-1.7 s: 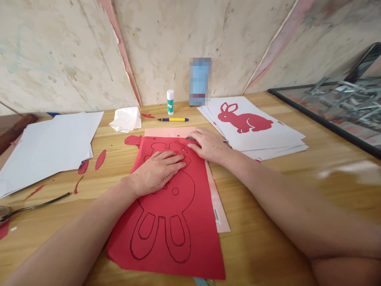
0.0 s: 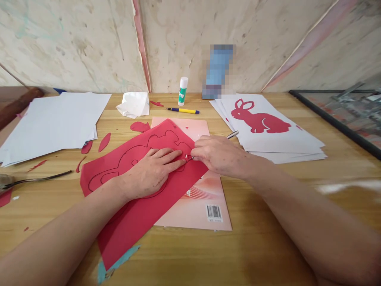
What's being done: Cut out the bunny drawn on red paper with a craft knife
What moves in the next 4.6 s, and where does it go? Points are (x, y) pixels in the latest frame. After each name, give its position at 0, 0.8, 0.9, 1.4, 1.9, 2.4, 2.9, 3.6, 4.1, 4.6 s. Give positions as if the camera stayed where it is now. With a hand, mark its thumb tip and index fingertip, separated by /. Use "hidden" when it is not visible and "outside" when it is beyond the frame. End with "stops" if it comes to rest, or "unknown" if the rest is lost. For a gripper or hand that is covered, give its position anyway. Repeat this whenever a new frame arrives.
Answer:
silver craft knife: (214, 145) (216, 143) (216, 143) (215, 143) (215, 143) (215, 143) (215, 149) (214, 157) stops
left hand: (168, 170)/(186, 161) (170, 169)/(186, 161) (170, 169)/(186, 161) (170, 170)/(186, 161) (169, 171)/(186, 161) (169, 171)/(186, 162) (168, 171)/(180, 167) (171, 179)/(185, 174) stops

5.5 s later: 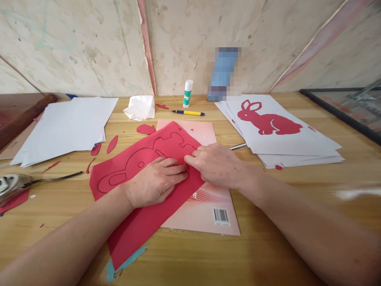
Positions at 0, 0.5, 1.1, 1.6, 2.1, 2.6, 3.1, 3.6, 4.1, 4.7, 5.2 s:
silver craft knife: (217, 154) (218, 154) (219, 154) (220, 155) (219, 157) (219, 156) (219, 156) (221, 157) (216, 174) (218, 185) (218, 185)
right hand: (199, 161)/(194, 165) (202, 164)/(196, 165) (205, 164)/(196, 165) (207, 164)/(198, 165) (204, 164)/(197, 166) (202, 165)/(195, 167) (203, 165)/(196, 166) (205, 164)/(197, 166) (197, 164)/(195, 162) (197, 170)/(196, 171) (197, 170)/(197, 171)

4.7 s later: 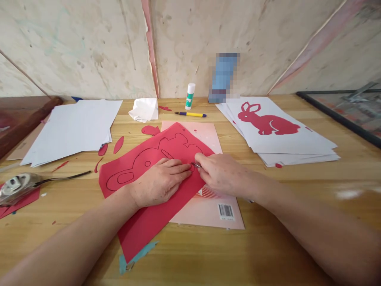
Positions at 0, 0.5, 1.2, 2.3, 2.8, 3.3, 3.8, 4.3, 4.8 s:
silver craft knife: (222, 182) (222, 182) (221, 179) (228, 185) (228, 189) (227, 166) (210, 217) (210, 211) (210, 222)
left hand: (182, 181)/(195, 174) (182, 181)/(194, 174) (183, 180)/(195, 175) (183, 180)/(195, 174) (184, 180)/(195, 174) (183, 180)/(195, 171) (150, 151)/(148, 140) (149, 149)/(144, 141) (148, 146)/(144, 145)
right hand: (201, 168)/(201, 169) (202, 168)/(201, 169) (202, 170)/(198, 170) (205, 171)/(202, 171) (205, 171)/(202, 171) (208, 154)/(209, 156) (191, 216)/(189, 210) (198, 198)/(193, 204) (194, 214)/(191, 216)

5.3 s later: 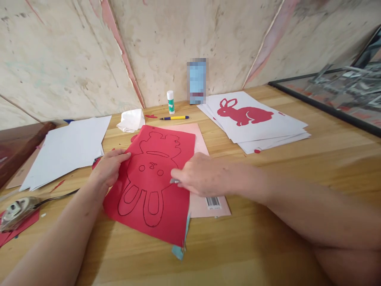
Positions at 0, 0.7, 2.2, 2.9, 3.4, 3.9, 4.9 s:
red paper with bunny drawing: (152, 173) (173, 167) (180, 192) stops
silver craft knife: (198, 182) (217, 139) (200, 142) (200, 142) stops
left hand: (135, 156)/(133, 154) (144, 145)/(144, 144) (173, 164)/(180, 156) (173, 165)/(180, 156) (174, 165)/(179, 155) (173, 165)/(179, 155) (174, 164)/(181, 153)
right hand: (184, 181)/(183, 182) (191, 126)/(198, 134) (189, 146)/(186, 151) stops

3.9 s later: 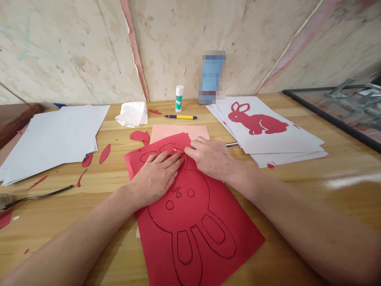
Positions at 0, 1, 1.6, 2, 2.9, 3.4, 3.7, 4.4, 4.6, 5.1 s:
silver craft knife: (210, 149) (212, 151) (214, 154) (215, 156) (216, 160) (216, 161) (217, 161) (219, 156) (219, 158) (217, 160)
left hand: (177, 171)/(184, 160) (178, 171)/(186, 158) (180, 170)/(186, 158) (180, 170)/(186, 159) (180, 171)/(185, 158) (180, 170)/(185, 159) (180, 170)/(185, 159) (178, 171)/(182, 158) (176, 169)/(179, 158) (174, 168)/(175, 157)
right hand: (195, 152)/(190, 156) (195, 152)/(192, 157) (196, 153)/(192, 157) (198, 155)/(192, 158) (198, 156)/(193, 158) (200, 157)/(194, 160) (200, 158)/(194, 160) (201, 148)/(203, 155) (194, 158)/(205, 158) (205, 162)/(200, 154)

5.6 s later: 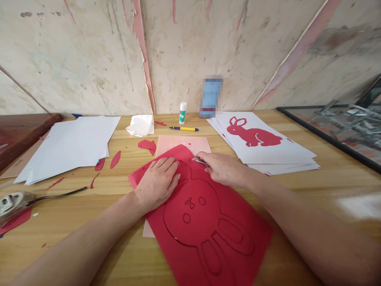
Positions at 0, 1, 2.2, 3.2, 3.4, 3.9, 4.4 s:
red paper with bunny drawing: (196, 211) (205, 204) stops
silver craft knife: (217, 167) (206, 156) (207, 169) (209, 171) stops
left hand: (179, 175)/(180, 164) (179, 187)/(185, 183) stops
right hand: (208, 168)/(196, 160) (189, 159)/(185, 153) (192, 170)/(187, 172) (193, 170)/(187, 172) (194, 170)/(188, 173) stops

